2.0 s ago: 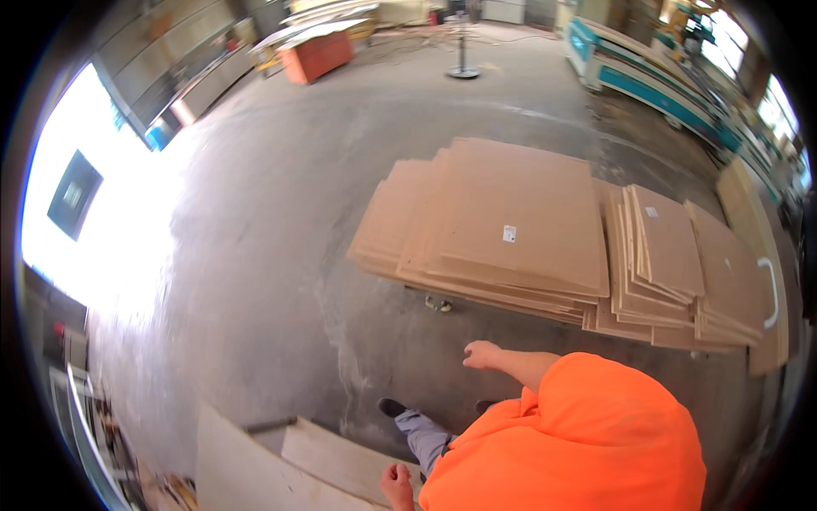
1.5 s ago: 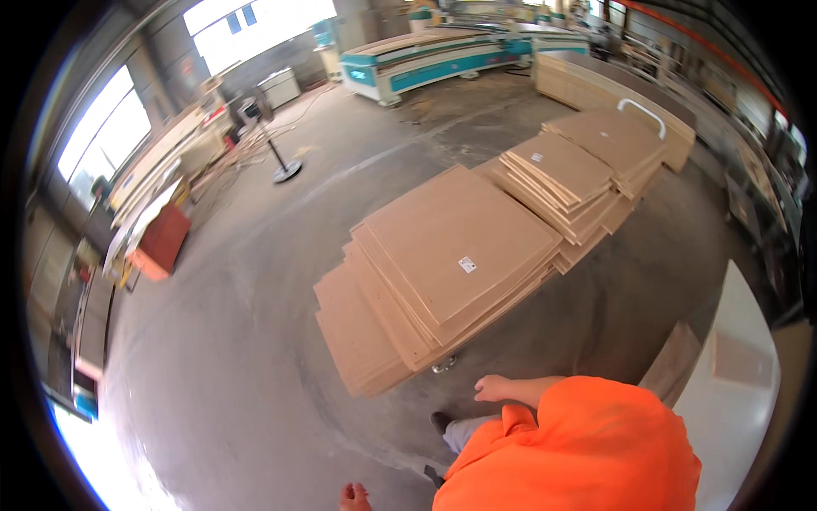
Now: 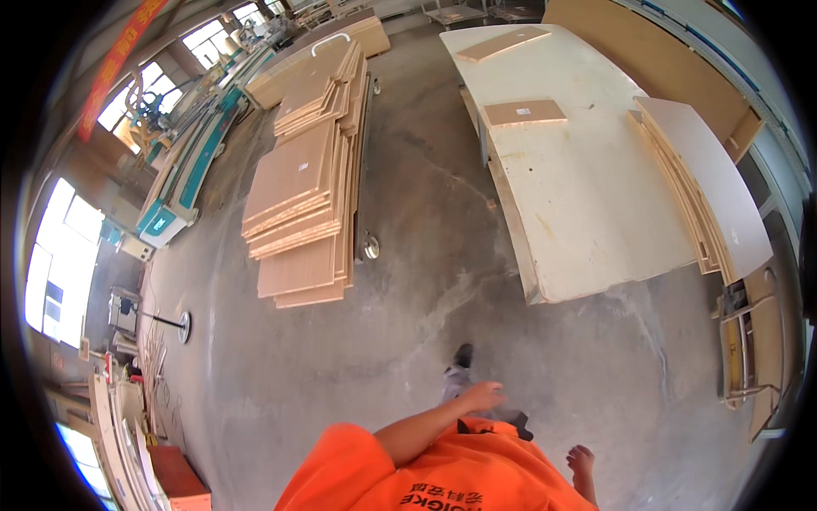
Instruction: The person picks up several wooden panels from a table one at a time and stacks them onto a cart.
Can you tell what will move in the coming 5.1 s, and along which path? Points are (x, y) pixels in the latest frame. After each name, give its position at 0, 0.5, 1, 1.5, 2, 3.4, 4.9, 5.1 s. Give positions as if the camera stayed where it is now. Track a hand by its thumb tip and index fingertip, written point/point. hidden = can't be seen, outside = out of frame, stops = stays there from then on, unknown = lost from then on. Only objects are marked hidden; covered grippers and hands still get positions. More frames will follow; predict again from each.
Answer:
large wooden panel: (709, 179) (709, 179) (709, 179) (705, 180) (712, 190) (490, 160) (346, 62) (340, 63)
left hand: (503, 399)/(498, 386) (600, 364)/(593, 359) (682, 276)/(675, 277) (709, 258)/(697, 259) (704, 260)/(696, 264) (444, 234)/(443, 239) (320, 91)/(323, 93) (312, 89)/(316, 91)
right hand: (572, 448)/(574, 447) (629, 433)/(627, 430) (743, 309)/(744, 304) (745, 241)/(750, 234) (746, 257)/(749, 253) (606, 222)/(600, 227) (388, 44)/(387, 48) (380, 46)/(380, 50)

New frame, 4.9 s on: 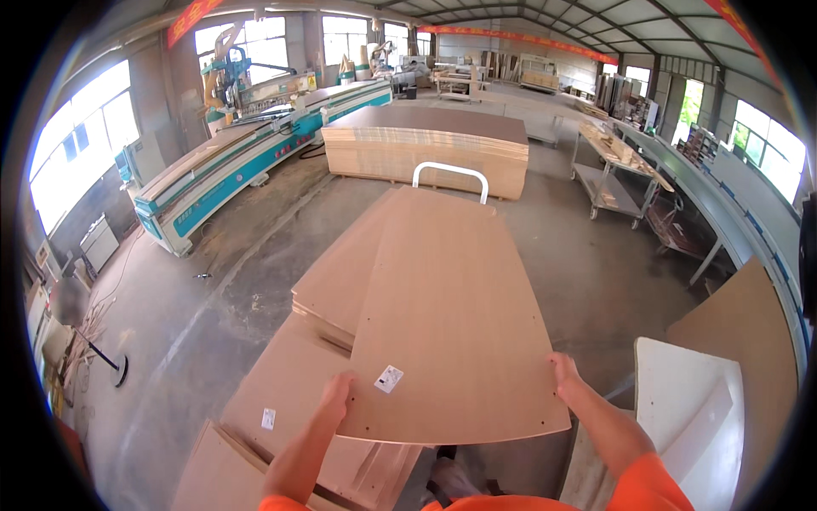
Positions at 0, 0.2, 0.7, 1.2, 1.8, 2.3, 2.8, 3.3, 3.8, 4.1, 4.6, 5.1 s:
large wooden panel: (447, 317) (434, 297) (411, 268) (412, 253) stops
left hand: (353, 376)/(359, 378) (345, 344)/(353, 347) (369, 324)/(366, 319) (386, 375)/(386, 373) outside outside unknown
right hand: (550, 359)/(542, 362) (532, 331)/(525, 335) (474, 314)/(472, 314) (524, 468)/(526, 469) outside unknown

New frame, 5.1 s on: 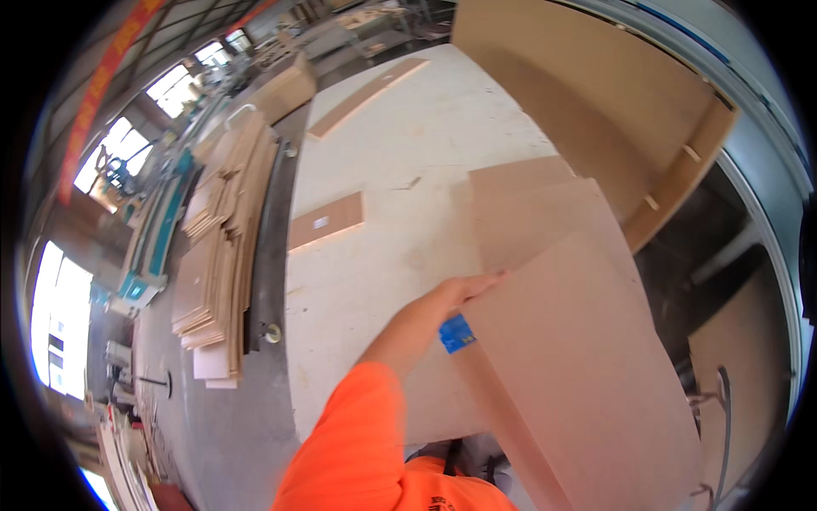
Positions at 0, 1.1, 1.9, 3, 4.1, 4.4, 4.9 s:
bunch of wooden panels with blue tape: (581, 390) (468, 409) (244, 389) (193, 299) (186, 295) (188, 288) (188, 288)
left hand: (503, 279)/(502, 295) (354, 379)/(370, 381) (185, 446)/(199, 438) (179, 379)/(186, 373) (197, 354)/(206, 353) (224, 361)/(232, 362) (266, 372)/(271, 367)
right hand: outside (677, 492)/(668, 492) (322, 305)/(331, 308) (198, 230)/(209, 231) (214, 257)/(214, 245) (257, 315)/(269, 303) (295, 396)/(308, 391)

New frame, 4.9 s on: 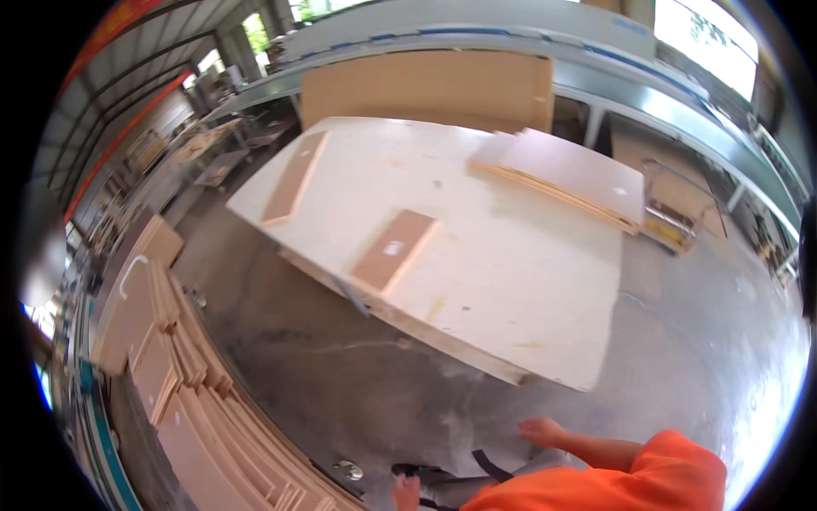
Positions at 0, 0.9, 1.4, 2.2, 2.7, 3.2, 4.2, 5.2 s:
bunch of notched wooden panels: (568, 172) (568, 172) (578, 179) (617, 233) (630, 249) (624, 290) outside (196, 480)
left hand: (422, 489)/(419, 482) (632, 271)/(620, 279) (635, 249)/(626, 260) (655, 325)/(641, 324) (677, 357)/(660, 363) (658, 403)/(644, 402) outside outside
right hand: (516, 438)/(515, 427) (662, 220)/(661, 218) (631, 195)/(624, 203) (658, 232)/(657, 240) (565, 181)/(561, 182) (557, 185)/(549, 186) (371, 346)/(380, 344) (172, 387)/(181, 379)

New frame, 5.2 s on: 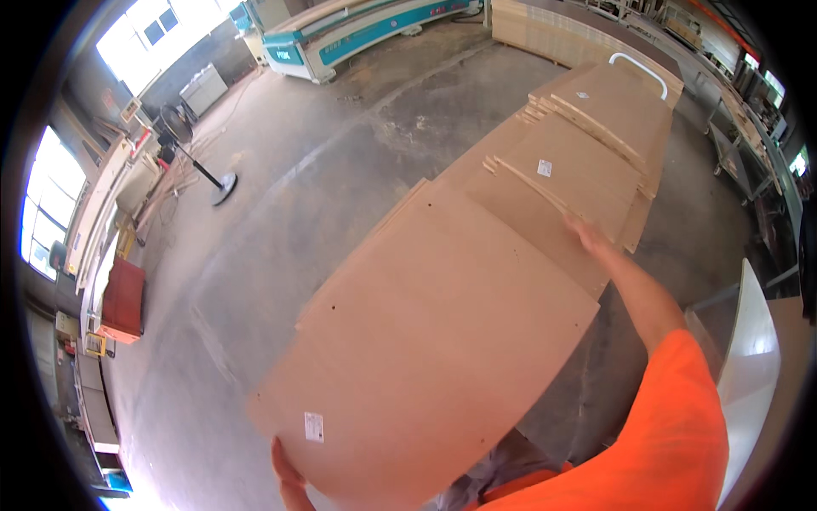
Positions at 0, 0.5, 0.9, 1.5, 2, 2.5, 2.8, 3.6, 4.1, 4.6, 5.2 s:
bunch of notched wooden panels: (434, 332) (440, 294) (441, 302) (475, 276) stops
small drilled wooden panel: outside outside outside outside outside (672, 459) (704, 382) (699, 275) (679, 224) (639, 169) (596, 185)
long narrow wooden panel: (750, 360) (750, 360) (750, 360) (750, 360) (750, 360) (750, 360) (750, 360) (733, 353) (747, 328) (734, 235) (641, 105)
left hand: (269, 439)/(285, 429) (331, 407)/(318, 403) (343, 390)/(329, 388) (317, 347)/(310, 340) (601, 443)/(607, 420) (654, 457)/(645, 441) (686, 379)/(670, 375) (677, 281)/(659, 285) (652, 237)/(639, 246) (615, 189)/(612, 194) (571, 217)/(574, 226)
right hand: (569, 215)/(576, 218) (570, 280)/(591, 260) (535, 311)/(559, 304) (580, 460)/(593, 455) outside (649, 471)/(652, 480) (693, 423)/(697, 429) (709, 372)/(699, 381) (727, 351)/(716, 357) (722, 291)/(716, 295) (647, 147)/(644, 157)

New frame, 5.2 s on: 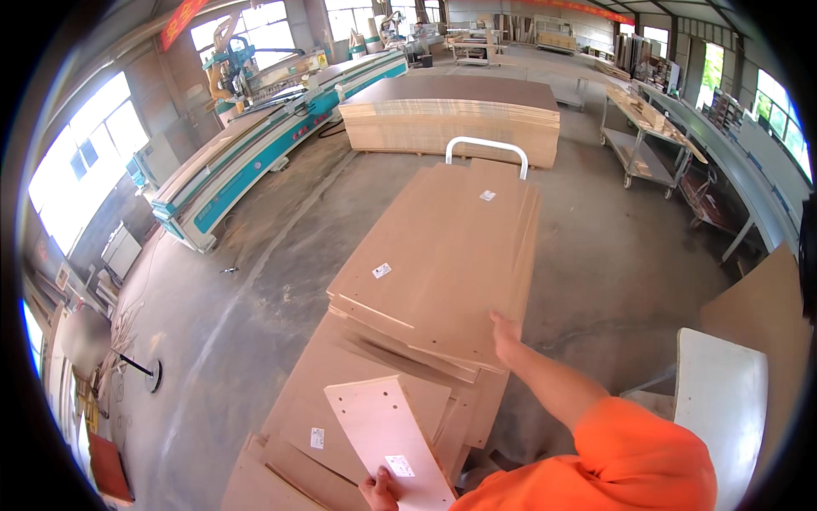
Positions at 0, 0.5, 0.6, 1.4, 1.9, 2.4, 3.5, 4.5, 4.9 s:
small drilled wooden panel: (389, 445) (452, 360) (489, 319) (638, 158) (644, 145) (636, 115) (638, 95) (634, 94) (634, 102)
long narrow wooden panel: (475, 249) (458, 230) (458, 230) hidden hidden hidden hidden hidden hidden
left hand: (379, 469)/(385, 476) (415, 410)/(421, 420) (443, 368)/(449, 377) (622, 187)/(620, 194) (552, 194)/(550, 200) (561, 149)/(562, 154) (575, 105)/(574, 106) (610, 91)/(610, 92) (610, 90)/(609, 91)
right hand: (493, 313)/(496, 319) (507, 340)/(512, 357) (537, 336)/(534, 353) (642, 202)/(641, 203) (648, 169)/(649, 173) (642, 135)/(642, 138) (642, 103)/(642, 106) (628, 99)/(632, 106) (630, 107)/(633, 114)

